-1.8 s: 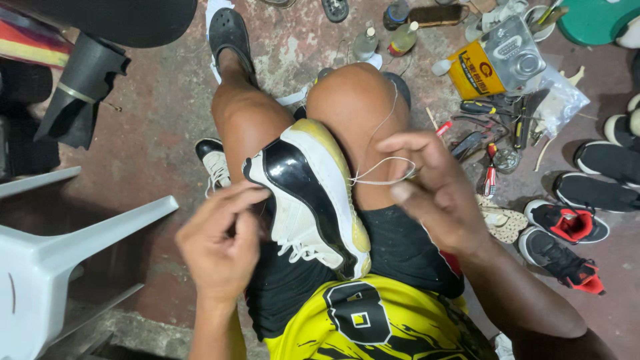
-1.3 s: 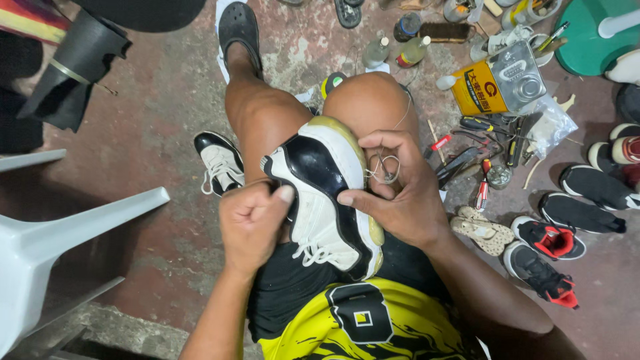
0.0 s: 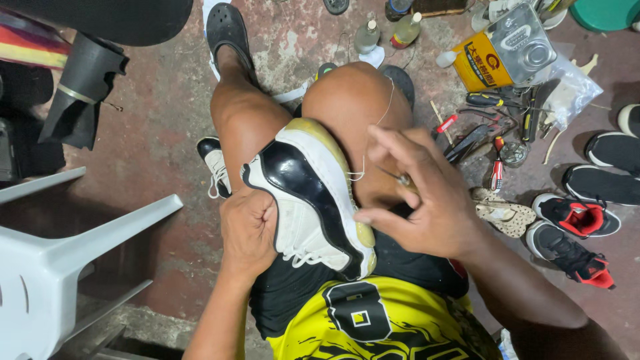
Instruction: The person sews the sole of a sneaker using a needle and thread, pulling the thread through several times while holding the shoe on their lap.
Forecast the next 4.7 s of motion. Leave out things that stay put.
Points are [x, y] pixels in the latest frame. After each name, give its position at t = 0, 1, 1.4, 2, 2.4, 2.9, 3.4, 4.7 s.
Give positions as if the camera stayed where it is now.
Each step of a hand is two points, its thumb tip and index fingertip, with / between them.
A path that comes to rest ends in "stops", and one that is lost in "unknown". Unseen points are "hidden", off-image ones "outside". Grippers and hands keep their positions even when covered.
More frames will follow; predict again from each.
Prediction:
black and white sneaker with yellowed sole: [312, 197] [307, 198] [305, 191] [303, 199] [297, 198] [304, 202] [303, 205] [325, 206]
stitching awl with yellowish handle: [398, 178] [379, 144] [386, 145] [390, 206] [380, 204] [352, 189] [353, 194] [401, 177]
white sewing thread: [360, 170] [365, 115] [357, 105] [406, 164] [406, 164] [406, 164] [406, 164] [201, 231]
left hand: [279, 197]/[264, 216] [281, 211]/[277, 211] [292, 221]/[285, 204] [287, 204]/[295, 182] [284, 203]/[290, 183] [299, 210]/[303, 199] [299, 218]/[303, 211] [157, 223]/[170, 221]
right hand: [357, 219]/[368, 132] [365, 148]/[370, 168] [384, 132]/[377, 159] [373, 205]/[355, 184] [367, 203]/[341, 180] [385, 214]/[357, 177] [380, 203]/[359, 185] [376, 177]/[379, 175]

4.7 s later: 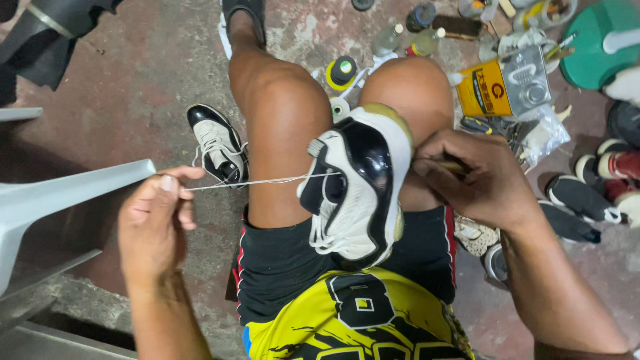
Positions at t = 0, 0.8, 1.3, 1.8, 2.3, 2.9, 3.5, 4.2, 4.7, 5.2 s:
black and white sneaker with yellowed sole: [360, 185] [354, 174] [340, 170] [341, 171] [349, 173] [343, 182] [386, 172] [386, 172] [395, 171] [374, 175]
stitching awl with yellowish handle: [446, 165] [448, 167] [443, 159] [433, 156] [424, 157] [438, 152] [482, 178] [469, 184] [433, 159] hidden
white sewing thread: [255, 182] [356, 192] hidden hidden hidden [419, 158] [433, 165] [485, 167] [485, 166] [466, 145]
left hand: [172, 176]/[186, 178] [257, 167]/[274, 189] [309, 156]/[327, 162] [332, 159]/[345, 153] [321, 166]/[339, 168] [318, 170]/[328, 180] [383, 181]/[386, 172] [405, 163]/[430, 117] [436, 194]/[467, 92] [438, 196]/[436, 85]
right hand: [419, 162]/[423, 160] [423, 163]/[427, 162] [424, 162]/[430, 157] [422, 162]/[430, 159] [428, 169]/[436, 157] [405, 170]/[466, 161] [445, 176]/[490, 182] [437, 188]/[437, 187] [428, 154]/[440, 148] [497, 169]/[498, 151]

